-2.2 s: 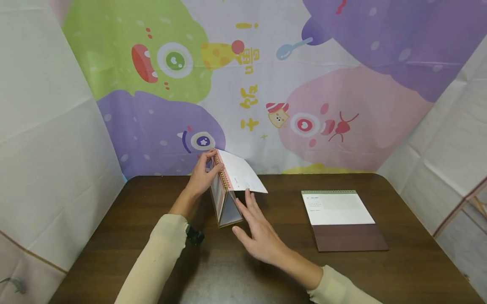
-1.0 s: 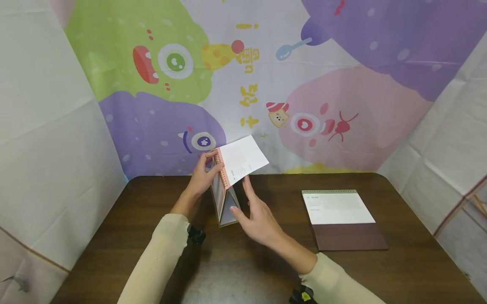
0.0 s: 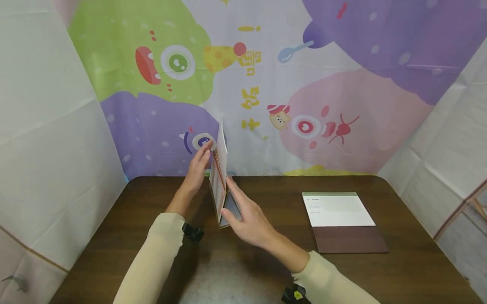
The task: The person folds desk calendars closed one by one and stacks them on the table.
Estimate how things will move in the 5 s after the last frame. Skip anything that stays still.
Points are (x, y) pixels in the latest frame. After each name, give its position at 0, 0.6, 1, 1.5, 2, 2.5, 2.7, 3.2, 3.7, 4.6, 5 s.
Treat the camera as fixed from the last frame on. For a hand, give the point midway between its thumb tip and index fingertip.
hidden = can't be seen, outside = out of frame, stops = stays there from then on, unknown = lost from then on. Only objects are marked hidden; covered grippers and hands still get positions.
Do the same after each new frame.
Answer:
left hand: (210, 147) (191, 136) (184, 141) (175, 158) (180, 165) (192, 174) (196, 172) (205, 160) (213, 156) (219, 157) (220, 158)
right hand: (223, 190) (219, 197) (219, 199) (220, 201) (220, 203) (219, 204) (219, 204) (224, 204) (232, 210) stops

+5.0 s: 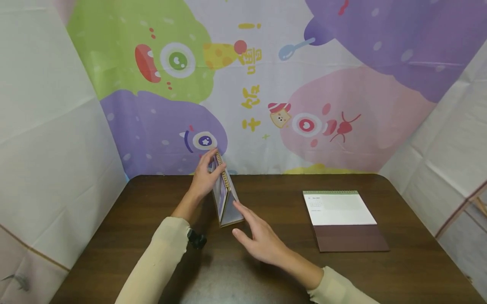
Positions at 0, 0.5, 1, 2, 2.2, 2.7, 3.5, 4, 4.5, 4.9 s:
white 2027 spiral desk calendar: (225, 191) (226, 191) (227, 190) (227, 188) (227, 187) (224, 186) (218, 179) stops
left hand: (220, 156) (221, 156) (221, 156) (222, 156) (220, 157) (215, 149) (188, 138) (181, 143) (187, 163) (194, 173)
right hand: (232, 212) (232, 212) (239, 200) (241, 186) (237, 185) (224, 192) (217, 204) (218, 205) (217, 209) (219, 212)

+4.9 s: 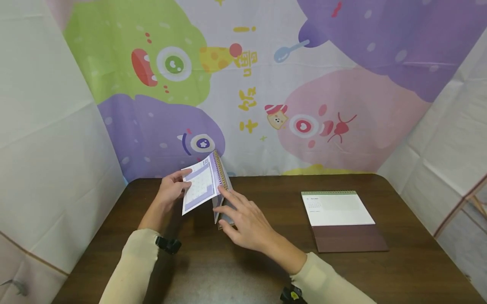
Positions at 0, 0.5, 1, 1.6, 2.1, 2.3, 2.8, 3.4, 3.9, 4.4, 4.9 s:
white 2027 spiral desk calendar: (215, 183) (217, 185) (220, 186) (223, 191) stops
left hand: (193, 175) (202, 179) (210, 175) (215, 163) (220, 164) stops
right hand: (217, 214) (218, 216) (219, 211) (231, 204) (233, 214) stops

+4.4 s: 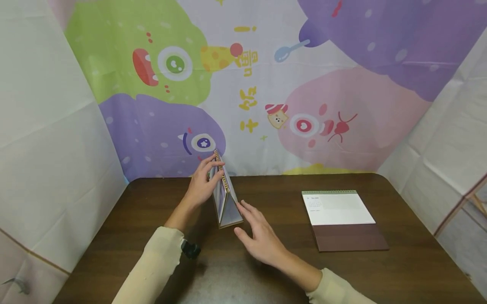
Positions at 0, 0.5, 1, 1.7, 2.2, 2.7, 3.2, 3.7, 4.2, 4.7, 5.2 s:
white 2027 spiral desk calendar: (226, 192) (226, 192) (227, 190) (227, 189) (227, 188) (226, 187) (223, 185) (217, 179) stops
left hand: (223, 167) (223, 167) (223, 167) (222, 167) (221, 167) (221, 167) (221, 166) (208, 157) (187, 159) (174, 157) (182, 171)
right hand: (234, 212) (232, 212) (240, 205) (241, 197) (239, 189) (231, 189) (223, 194) (217, 199) (217, 202) (216, 206) (216, 208)

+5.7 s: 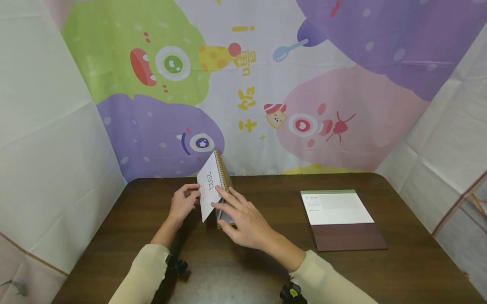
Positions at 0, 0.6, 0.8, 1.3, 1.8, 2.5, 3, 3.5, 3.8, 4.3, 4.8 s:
white 2027 spiral desk calendar: (216, 184) (218, 185) (220, 187) (220, 187) (221, 187) (222, 189) (223, 190) (225, 190) stops
left hand: (200, 187) (203, 184) (204, 176) (207, 165) (209, 163) (208, 164) (204, 167) (201, 170) (200, 166) (204, 165) (202, 168)
right hand: (215, 210) (215, 206) (218, 202) (218, 207) (220, 206) (225, 204) (235, 199) (243, 193) (242, 192) (241, 192) (246, 187)

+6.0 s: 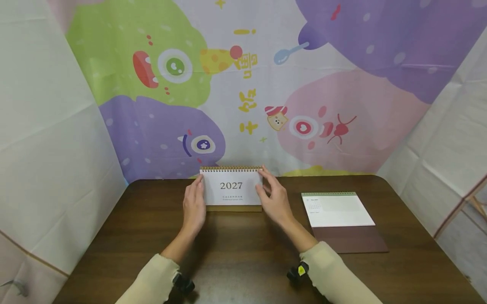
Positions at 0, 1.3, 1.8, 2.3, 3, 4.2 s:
white 2027 spiral desk calendar: (232, 188) (236, 188) (245, 188) (257, 187) (262, 187) (261, 192)
left hand: (201, 177) (203, 172) (211, 173) (223, 173) (229, 176) (226, 181)
right hand: (254, 176) (259, 174) (269, 172) (280, 171) (285, 172) (284, 178)

